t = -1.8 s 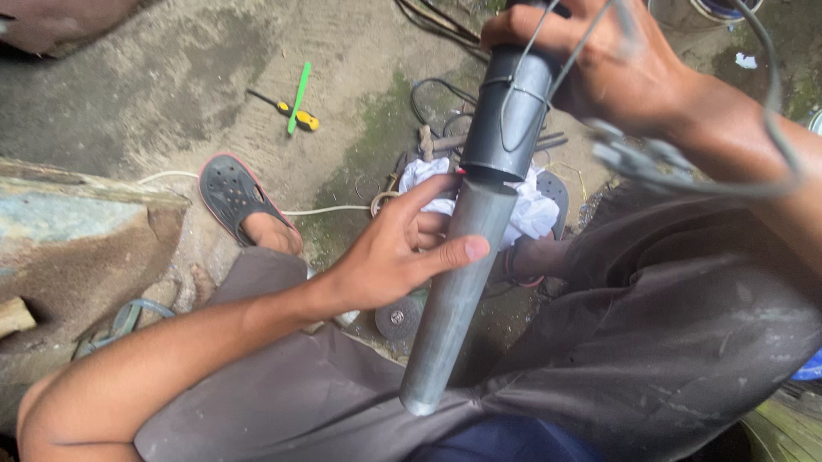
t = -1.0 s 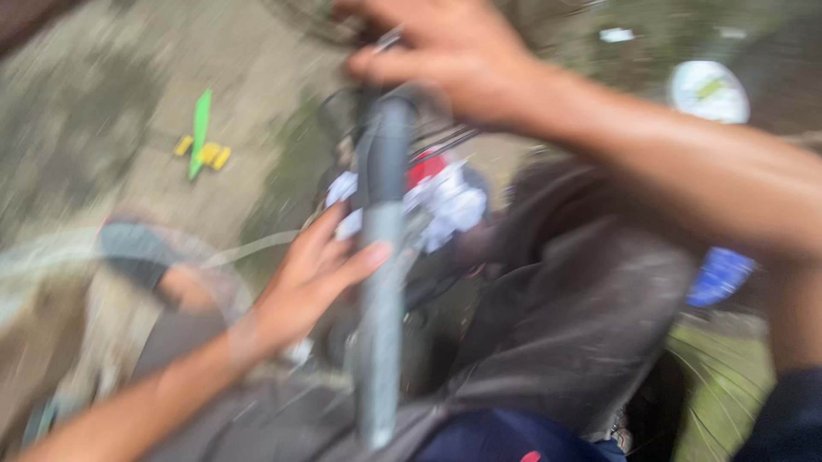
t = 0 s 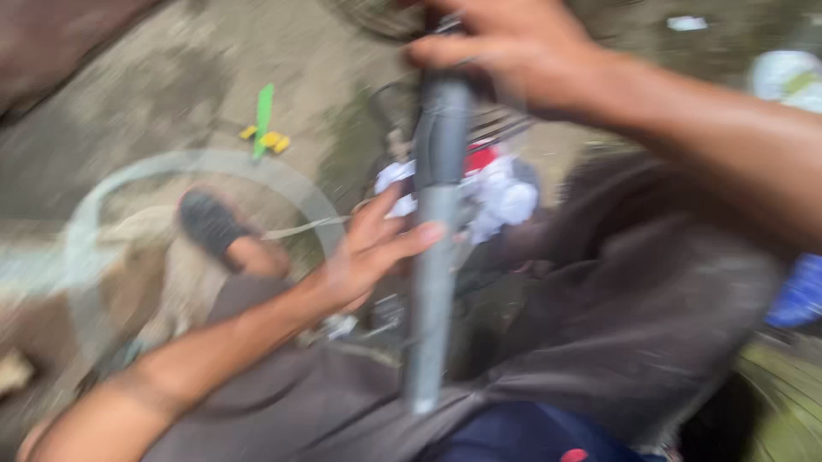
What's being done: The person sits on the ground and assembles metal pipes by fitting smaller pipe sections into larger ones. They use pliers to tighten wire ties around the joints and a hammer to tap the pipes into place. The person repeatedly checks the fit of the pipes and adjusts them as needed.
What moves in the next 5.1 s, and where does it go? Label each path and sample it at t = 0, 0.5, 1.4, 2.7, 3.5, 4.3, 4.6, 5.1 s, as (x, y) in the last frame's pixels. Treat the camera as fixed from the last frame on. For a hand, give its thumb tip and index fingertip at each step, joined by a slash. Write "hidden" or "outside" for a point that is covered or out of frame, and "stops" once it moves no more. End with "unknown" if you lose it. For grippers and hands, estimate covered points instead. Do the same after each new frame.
dark metal sleeve tied with wire: (444, 103) (444, 122) (443, 117) (431, 120) (451, 111) (463, 103) stops
threaded galvanized pipe: (430, 298) (420, 299) (425, 289) (415, 306) (366, 248) (488, 257) (458, 242) (469, 241)
left hand: (433, 229)/(413, 178) (426, 251)/(428, 187) (433, 249)/(423, 181) (416, 230)/(429, 202) (334, 166)/(383, 153) (476, 274)/(465, 184) (470, 243)/(469, 163) (466, 229)/(470, 161)
right hand: (433, 59)/(436, 40) (452, 83)/(424, 78) (444, 84)/(424, 84) (451, 94)/(414, 92) (453, 144)/(421, 107) (453, 142)/(428, 102) stops

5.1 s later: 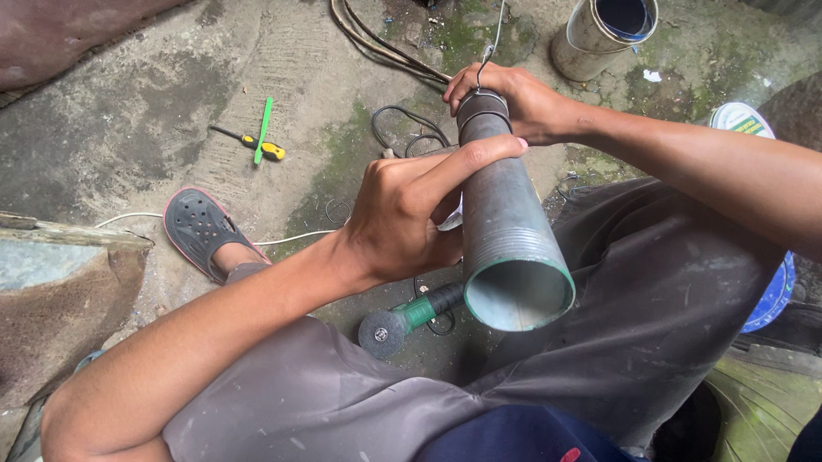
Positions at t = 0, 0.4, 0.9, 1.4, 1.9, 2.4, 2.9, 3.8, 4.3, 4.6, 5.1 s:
dark metal sleeve tied with wire: (483, 108) (480, 107) (477, 110) (467, 118) (453, 121) (470, 113) (469, 124) (493, 97) (471, 98) (469, 109) (462, 115)
threaded galvanized pipe: (507, 218) (463, 184) (475, 213) (463, 210) (421, 200) (452, 221) (500, 229) (329, 152) (261, 81) (262, 77) (276, 83)
left hand: (500, 211)/(520, 141) (487, 198)/(485, 121) (485, 213)/(498, 139) (462, 212)/(479, 137) (448, 212)/(468, 133) (490, 222)/(502, 140) (486, 225)/(505, 157) (427, 188)/(383, 90) (237, 52)/(272, 49) (266, 63)/(252, 36) (268, 65)/(261, 36)
right hand: (470, 147)/(455, 110) (475, 147)/(450, 107) (484, 145)/(450, 109) (470, 148)/(438, 119) (462, 154)/(434, 114) (477, 142)/(447, 99) (466, 159)/(438, 123) (490, 132)/(479, 84) (476, 146)/(478, 100) (483, 148)/(473, 96) (468, 155)/(467, 106)

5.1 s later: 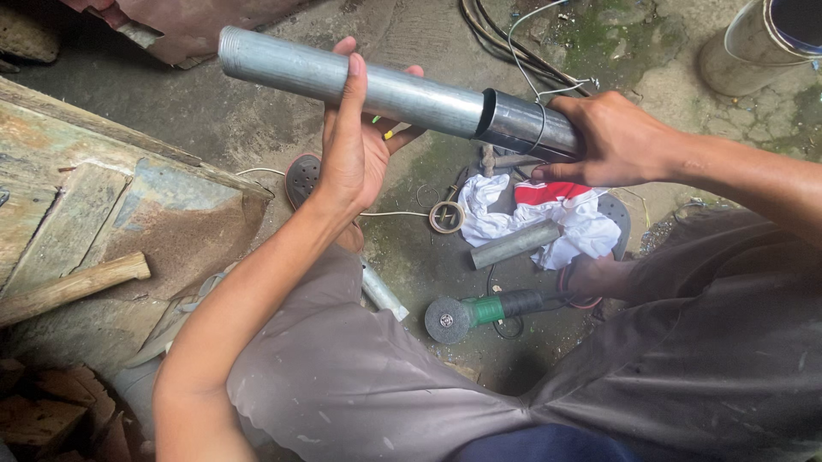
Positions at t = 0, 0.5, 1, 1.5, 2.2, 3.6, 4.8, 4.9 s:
dark metal sleeve tied with wire: (546, 132) (541, 138) (578, 128) (581, 129) (577, 142) (567, 144) (654, 29) outside
threaded galvanized pipe: (357, 85) (345, 81) (456, 220) (482, 242) (488, 260) (479, 263) (527, 205) (538, 223)
left hand: (349, 70)/(354, 39) (362, 76)/(379, 68) (493, 203)/(494, 167) (507, 208)/(518, 191) (525, 220)/(534, 189) (525, 213)/(532, 194) (537, 233)/(544, 185) (543, 265)/(557, 200)
right hand: (542, 177)/(555, 123) (555, 178)/(557, 125) (609, 130)/(582, 86) (614, 114)/(589, 87) (600, 108)/(580, 97) (609, 118)/(564, 98) (637, 62)/(658, 14) (673, 16)/outside

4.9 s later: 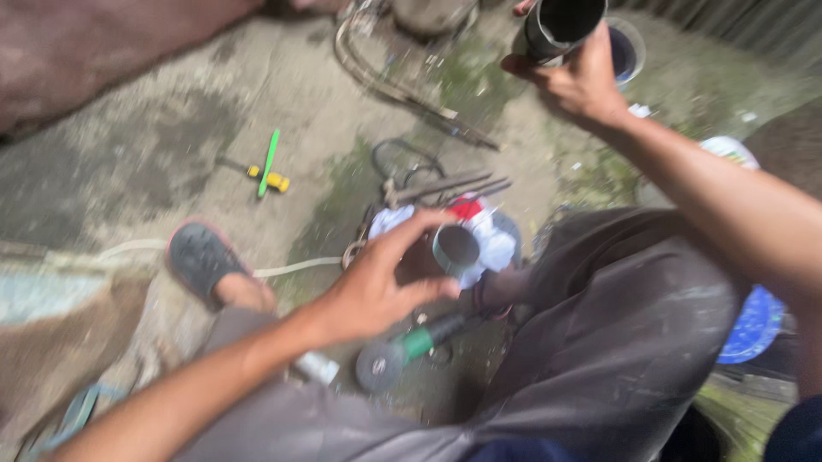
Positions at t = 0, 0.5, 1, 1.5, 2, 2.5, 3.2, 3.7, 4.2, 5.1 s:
dark metal sleeve tied with wire: (560, 26) (643, 22) (488, 134) (466, 134) (436, 134) (402, 198) (362, 204) (370, 207) (368, 212) (364, 193)
threaded galvanized pipe: (439, 253) (457, 292) (300, 244) (314, 319) stops
wide dull galvanized pipe: (438, 271) (438, 271) (438, 271) (438, 271) (385, 173) (98, 133) (131, 138) (121, 142) (110, 123) (197, 141)
left hand: (451, 291)/(449, 229) (490, 324)/(501, 254) (288, 208)/(264, 204) (374, 268)/(359, 247) (383, 272)/(382, 237) (157, 128)/(141, 94) (159, 121)/(160, 100) (173, 140)/(183, 121) (204, 147)/(207, 126) (221, 235)/(238, 160)
right hand: (499, 65)/(524, 15) (562, 19)/outside (476, 157)/(499, 149) (459, 169)/(483, 149) (454, 169)/(448, 125) (414, 247)/(419, 182) (375, 256)/(394, 194) (378, 251)/(388, 187) (398, 253)/(395, 192) (420, 202)/(406, 179)

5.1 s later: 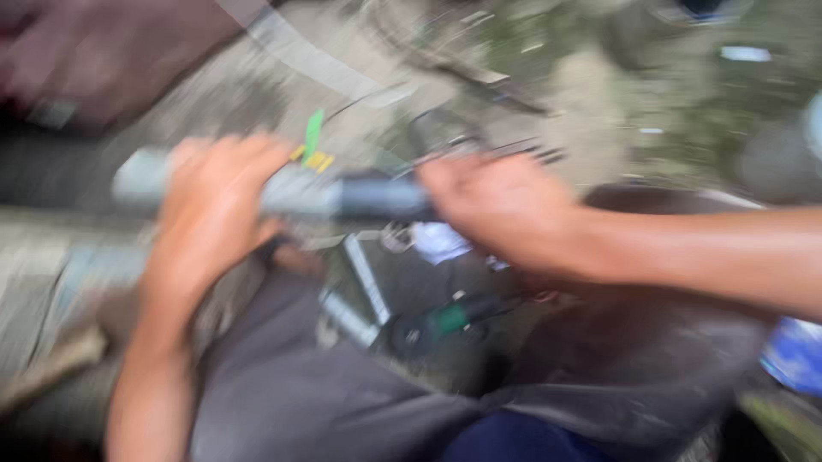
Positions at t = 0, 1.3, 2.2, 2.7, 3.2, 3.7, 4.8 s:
dark metal sleeve tied with wire: (405, 200) (431, 209) (428, 212) (374, 205) (365, 207) (357, 193) (405, 223)
wide dull galvanized pipe: (229, 187) (250, 195) (253, 197) (141, 153) (119, 141) (91, 125) (170, 172)
left hand: (273, 233)/(286, 165) (276, 205)/(299, 165) (281, 199)/(298, 162) (155, 115)/(190, 100) (169, 115)/(184, 100) (101, 115)/(149, 60) (170, 144)/(204, 121)
right hand: (463, 213)/(449, 188) (468, 236)/(477, 197) (447, 249)/(449, 199) (386, 238)/(388, 182) (372, 246)/(372, 185) (371, 241)/(367, 186) (361, 188)/(384, 216)

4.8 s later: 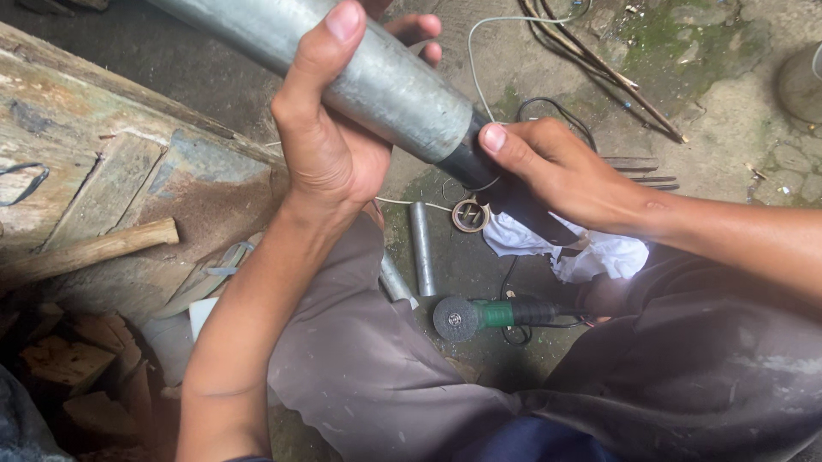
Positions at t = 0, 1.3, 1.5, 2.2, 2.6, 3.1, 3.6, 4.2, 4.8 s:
dark metal sleeve tied with wire: (511, 190) (499, 195) (498, 191) (531, 178) (530, 179) (513, 193) (506, 201) (497, 201) (544, 156)
wide dull galvanized pipe: (321, 54) (336, 68) (353, 72) (347, 20) (323, 24) (352, 44) (312, 22) outside (320, 33)
left hand: (340, 18)/(368, 5) outside (300, 17)/(351, 24) outside outside outside outside outside (358, 16)/(364, 14)
right hand: (486, 137)/(483, 175) (468, 137)/(487, 188) (475, 132)/(492, 198) (506, 97)/(502, 161) (502, 102)/(503, 166) (496, 118)/(511, 187) (477, 122)/(486, 201) (476, 160)/(500, 216) (549, 154)/(554, 170)

